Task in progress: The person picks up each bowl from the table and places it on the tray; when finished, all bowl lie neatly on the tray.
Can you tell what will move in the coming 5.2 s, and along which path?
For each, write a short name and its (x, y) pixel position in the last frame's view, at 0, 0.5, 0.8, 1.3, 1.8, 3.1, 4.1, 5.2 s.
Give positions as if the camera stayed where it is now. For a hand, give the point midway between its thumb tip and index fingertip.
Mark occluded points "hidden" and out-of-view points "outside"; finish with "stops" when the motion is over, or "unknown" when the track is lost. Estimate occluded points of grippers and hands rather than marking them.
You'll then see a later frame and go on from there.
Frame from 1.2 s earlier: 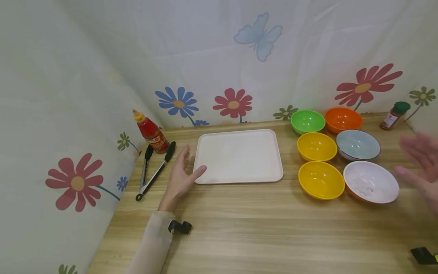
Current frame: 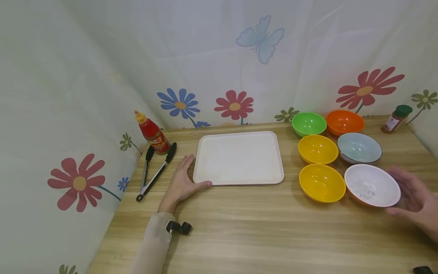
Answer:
white and orange bowl: (372, 186) (372, 186) (372, 186) (374, 185) (384, 174) (288, 108) (232, 118) (223, 142)
right hand: (377, 188) (371, 186) (368, 183) (368, 184) (379, 175) (287, 110) (232, 119) (223, 143)

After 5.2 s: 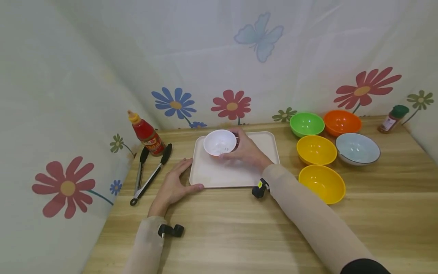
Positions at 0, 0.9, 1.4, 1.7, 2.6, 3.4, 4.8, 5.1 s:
white and orange bowl: (220, 143) (211, 140) (206, 138) stops
right hand: (220, 144) (216, 141) (212, 139) (209, 139) (213, 124) (232, 97) (338, 95) (346, 112)

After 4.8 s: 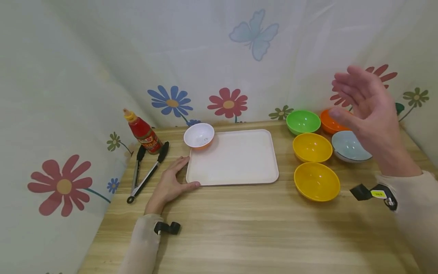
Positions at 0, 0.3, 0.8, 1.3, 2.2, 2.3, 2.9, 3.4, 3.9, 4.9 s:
yellow bowl: (317, 182) (317, 182) (317, 182) (317, 182) (317, 182) (317, 182) (315, 182) (319, 179) (314, 149) (260, 118)
right hand: (332, 93) (340, 109) (340, 140) (331, 161) (317, 177) (317, 177) (313, 179) (317, 176) (313, 149) (260, 119)

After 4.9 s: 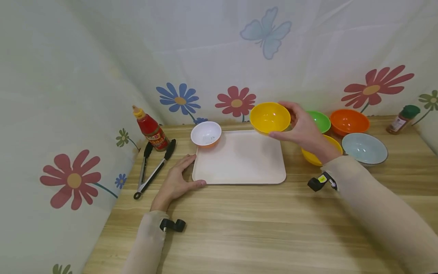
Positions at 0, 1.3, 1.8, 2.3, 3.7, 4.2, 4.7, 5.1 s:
yellow bowl: (270, 119) (245, 137) (240, 134) stops
right hand: (268, 119) (243, 136) (242, 134) (242, 133) (254, 109) (272, 101) (311, 101) (349, 102)

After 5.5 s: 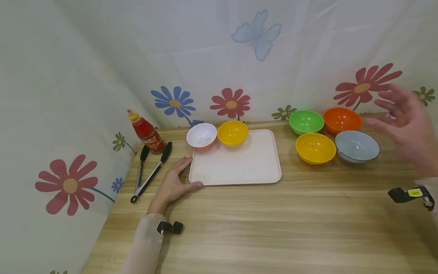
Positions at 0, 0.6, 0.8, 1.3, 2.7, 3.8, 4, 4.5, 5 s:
light blue bowl: (357, 147) (357, 147) (357, 147) (357, 147) (360, 147) (340, 122) (324, 118) (292, 119) (275, 125)
right hand: (369, 104) (373, 128) (367, 134) (359, 140) (353, 144) (334, 121) (319, 118) (290, 119) (274, 124)

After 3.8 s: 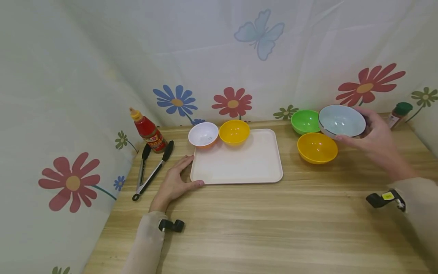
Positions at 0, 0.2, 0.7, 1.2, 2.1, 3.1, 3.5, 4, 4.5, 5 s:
light blue bowl: (342, 122) (326, 118) (295, 119) (279, 124) (268, 136) (267, 138) (266, 133) (266, 131) stops
right hand: (336, 121) (321, 118) (292, 118) (276, 124) (265, 136) (265, 138) (265, 134) stops

